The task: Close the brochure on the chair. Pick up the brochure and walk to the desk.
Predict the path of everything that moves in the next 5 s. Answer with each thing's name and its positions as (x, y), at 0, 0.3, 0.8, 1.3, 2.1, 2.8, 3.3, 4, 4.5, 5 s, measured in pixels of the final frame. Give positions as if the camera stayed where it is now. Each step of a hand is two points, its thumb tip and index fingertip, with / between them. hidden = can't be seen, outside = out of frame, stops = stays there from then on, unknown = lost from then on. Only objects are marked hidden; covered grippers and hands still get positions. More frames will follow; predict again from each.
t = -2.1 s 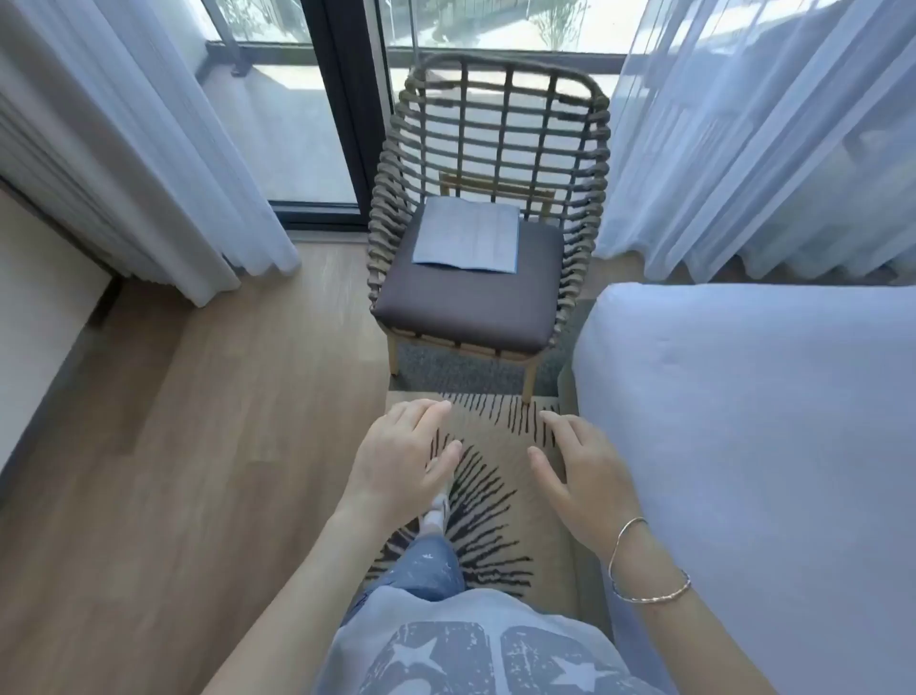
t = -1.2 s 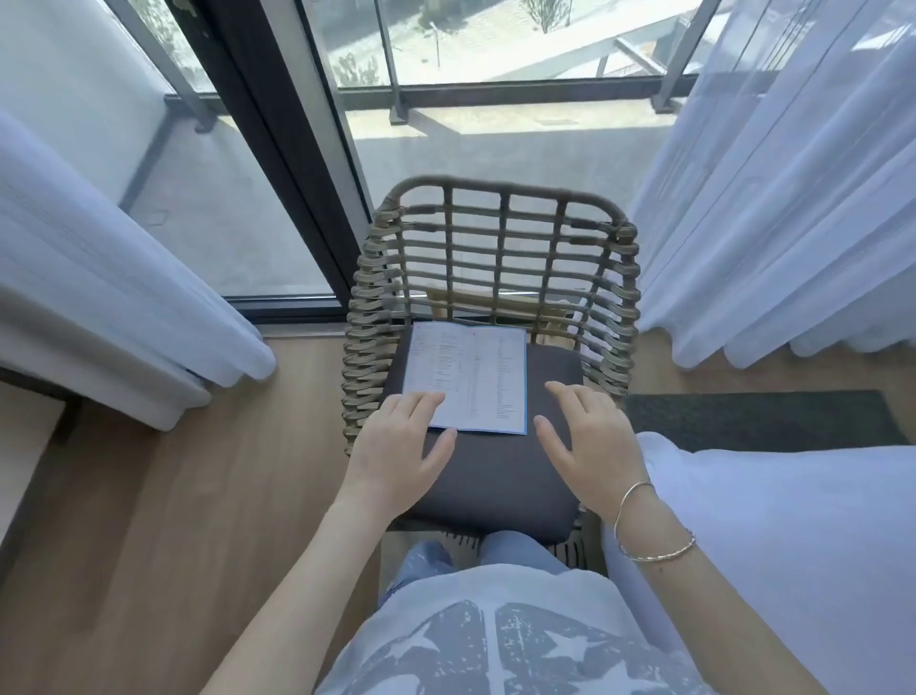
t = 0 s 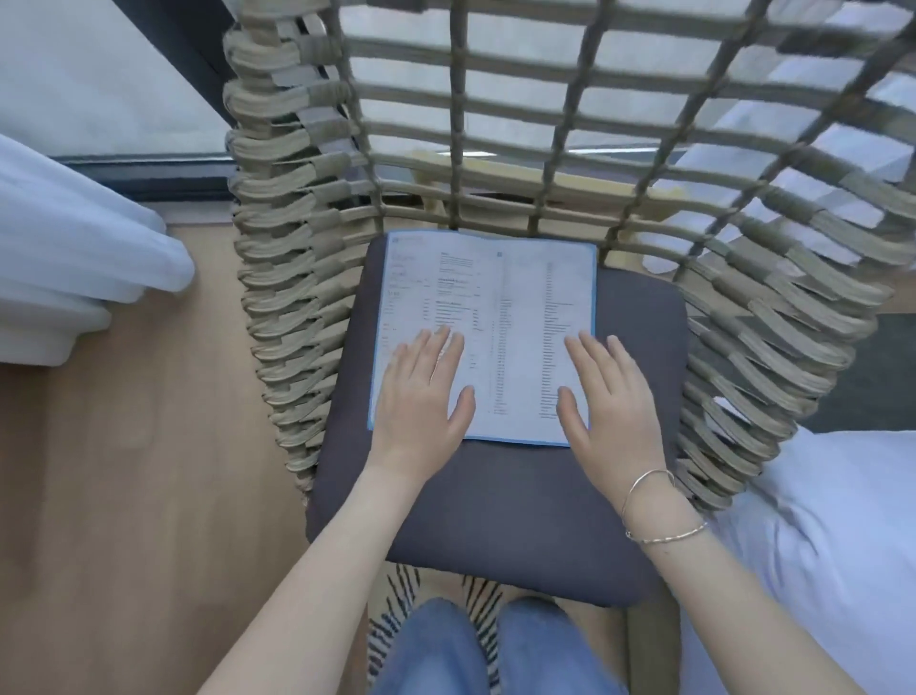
white brochure with blue border: (487, 337) (487, 337) (487, 337) (487, 337) (493, 339) (551, 336) (541, 346) (538, 401) stops
left hand: (460, 388)/(451, 341) (463, 391)/(454, 349) (462, 389)/(453, 350) (425, 368)/(380, 336) (431, 362)/(414, 296) (537, 380)/(534, 342) (526, 391)/(524, 352) (523, 362)/(517, 321) (512, 352)/(505, 311) (507, 351)/(497, 308)
right hand: (569, 389)/(575, 344) (526, 390)/(529, 351) (526, 389)/(530, 350) (532, 383)/(562, 334) (536, 380)/(566, 335) (608, 359)/(621, 316) (564, 385)/(565, 348) (557, 359)/(564, 318) (560, 352)/(574, 315) (565, 351)/(585, 313)

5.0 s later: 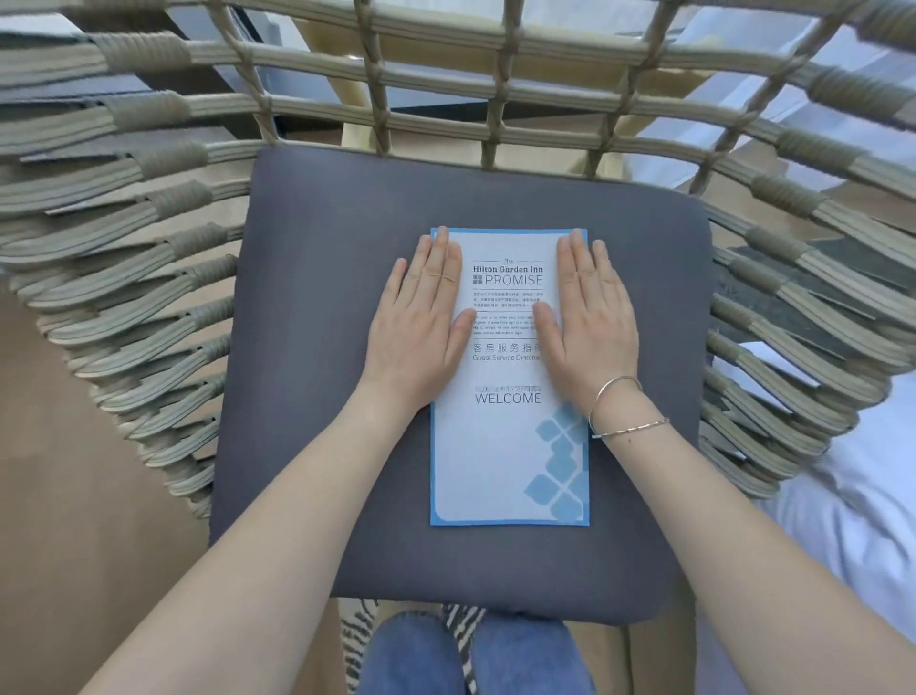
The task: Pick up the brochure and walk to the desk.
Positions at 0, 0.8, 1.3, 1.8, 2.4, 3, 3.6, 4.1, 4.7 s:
left hand: (465, 304)/(447, 245) (468, 455)/(454, 394) (452, 440)/(437, 374) (466, 405)/(463, 350) unknown
right hand: (545, 299)/(571, 244) (542, 441)/(557, 385) (573, 424)/(590, 360) (549, 396)/(560, 336) unknown

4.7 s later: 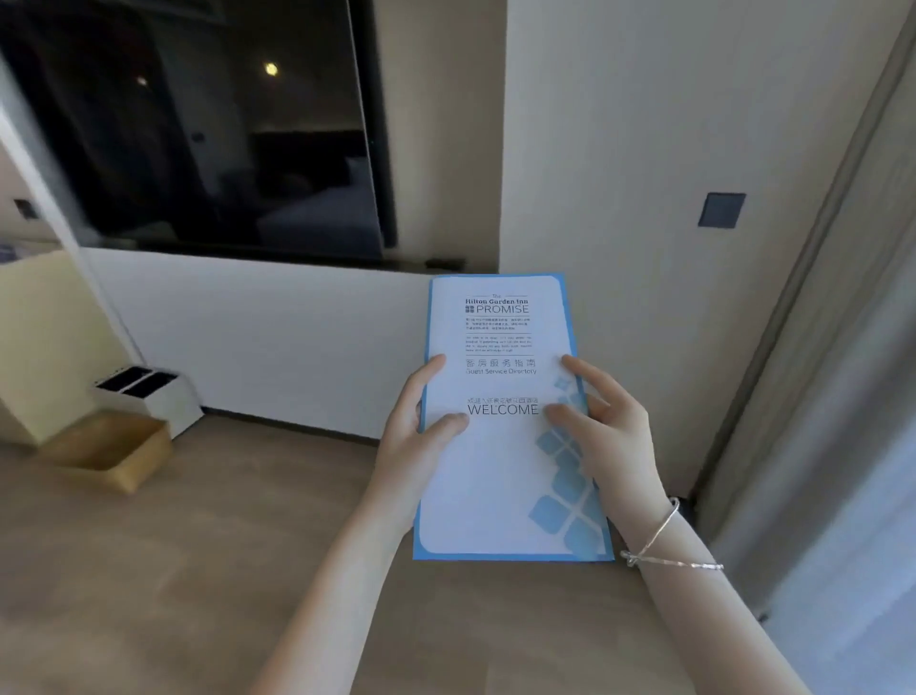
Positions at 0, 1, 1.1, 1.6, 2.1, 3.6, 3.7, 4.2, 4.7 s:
white brochure with blue border: (504, 411) outside outside outside outside outside outside outside outside
left hand: (463, 419)/(450, 359) outside outside outside outside outside outside outside outside
right hand: (550, 414)/(559, 362) (26, 504)/outside outside outside outside outside outside outside outside

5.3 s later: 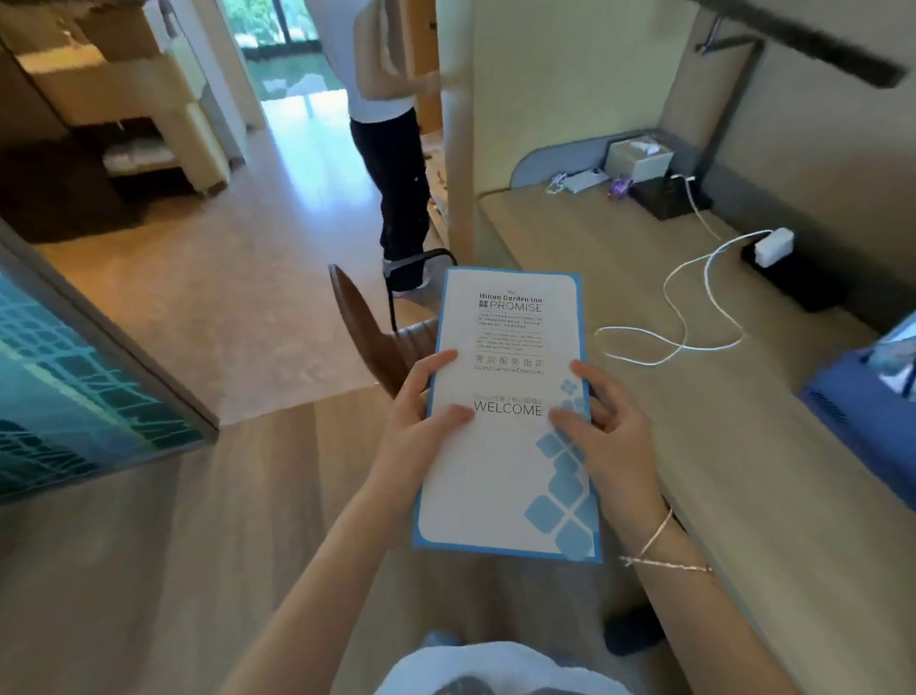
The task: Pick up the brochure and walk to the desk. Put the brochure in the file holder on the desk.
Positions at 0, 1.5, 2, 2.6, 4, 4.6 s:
white brochure with blue border: (508, 410) outside outside outside outside outside
left hand: (469, 416)/(458, 361) (882, 447)/outside outside outside (915, 382)/outside (910, 386)/outside
right hand: (554, 417)/(570, 370) outside outside outside outside outside

